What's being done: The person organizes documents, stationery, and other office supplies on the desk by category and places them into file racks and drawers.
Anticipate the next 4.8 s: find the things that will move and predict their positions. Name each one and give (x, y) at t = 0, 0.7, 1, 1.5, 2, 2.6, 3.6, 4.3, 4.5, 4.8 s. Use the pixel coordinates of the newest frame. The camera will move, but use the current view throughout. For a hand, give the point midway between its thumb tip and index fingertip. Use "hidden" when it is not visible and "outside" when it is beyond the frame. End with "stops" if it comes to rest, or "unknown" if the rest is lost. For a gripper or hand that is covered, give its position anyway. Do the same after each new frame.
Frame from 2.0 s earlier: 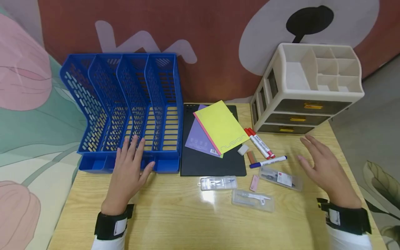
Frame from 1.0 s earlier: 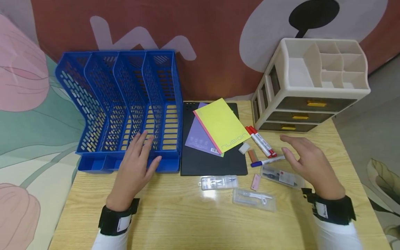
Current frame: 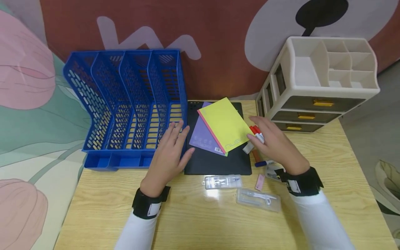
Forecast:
yellow notebook with pink spine: (226, 124) (226, 124) (224, 125) (224, 124) (225, 126) (226, 127) (223, 127) (221, 131) stops
left hand: (193, 139) (211, 138) (213, 138) (216, 136) (217, 138) unknown
right hand: (250, 128) (243, 117) (241, 117) (239, 115) (239, 114) (240, 115) (240, 114) (239, 117) stops

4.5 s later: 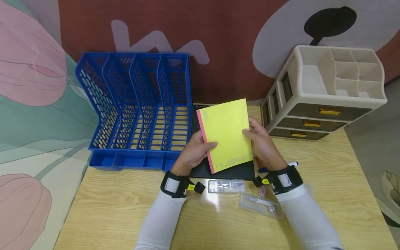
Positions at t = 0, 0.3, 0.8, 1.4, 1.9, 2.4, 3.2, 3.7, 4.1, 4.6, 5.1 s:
yellow notebook with pink spine: (226, 136) (225, 135) (223, 137) (219, 131) (204, 123) (185, 115) (146, 101) (155, 97) (165, 95) (173, 96) (179, 96)
left hand: (219, 133) (218, 136) (220, 140) (214, 138) (199, 131) (181, 125) (150, 115) (158, 109) (167, 104) (174, 104) (177, 101)
right hand: (244, 123) (244, 124) (241, 126) (239, 131) (243, 138) (247, 143) (261, 148) (269, 150) (276, 152) (279, 158) (276, 161)

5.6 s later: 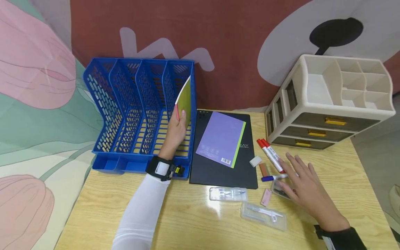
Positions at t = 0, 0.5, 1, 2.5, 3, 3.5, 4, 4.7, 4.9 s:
yellow notebook with pink spine: (184, 102) (185, 104) (188, 105) (188, 110) stops
left hand: (183, 106) (185, 110) (189, 107) (190, 122) (214, 143) (224, 150) (225, 154) unknown
right hand: (280, 172) (284, 173) (285, 175) (273, 167) (261, 157) (255, 153) (248, 145) (251, 138) (251, 136)

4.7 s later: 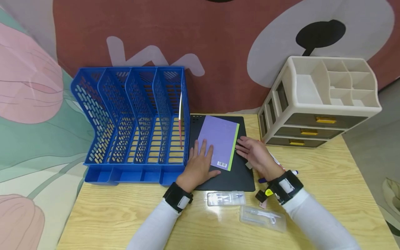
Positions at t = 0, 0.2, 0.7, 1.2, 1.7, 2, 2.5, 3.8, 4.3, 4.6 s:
purple notebook with green spine: (216, 142) (217, 142) (218, 142) (219, 141) (229, 138) (226, 134) (223, 138) (223, 160) (220, 165) (218, 165)
right hand: (245, 140) (245, 138) (241, 136) (242, 136) (253, 130) (248, 131) (240, 133) (242, 141) (237, 147) (236, 150)

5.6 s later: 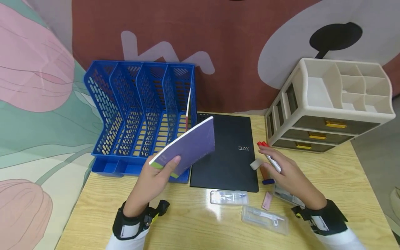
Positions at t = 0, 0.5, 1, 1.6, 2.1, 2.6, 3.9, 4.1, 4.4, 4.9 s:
purple notebook with green spine: (187, 149) (157, 139) (149, 127) (158, 114) (168, 109) (176, 105) (184, 106) (184, 106) (186, 106) (189, 107)
left hand: (183, 152) (153, 143) (144, 128) (155, 114) (166, 109) (175, 105) (186, 102) (185, 102) (186, 102) (187, 105)
right hand: (262, 158) (269, 158) (272, 161) (281, 165) (283, 169) (288, 170) (289, 175) stops

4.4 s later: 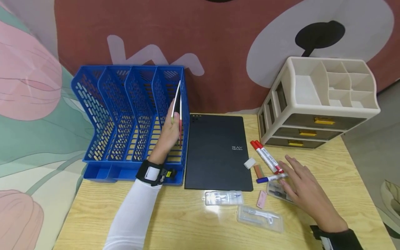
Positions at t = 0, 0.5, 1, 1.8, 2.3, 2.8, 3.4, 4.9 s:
left hand: (177, 104) (178, 107) (180, 106) (175, 121) (196, 145) (213, 154) (216, 162) (206, 154)
right hand: (282, 174) (283, 174) (283, 175) (280, 169) (269, 160) (257, 149) (248, 141) (246, 144)

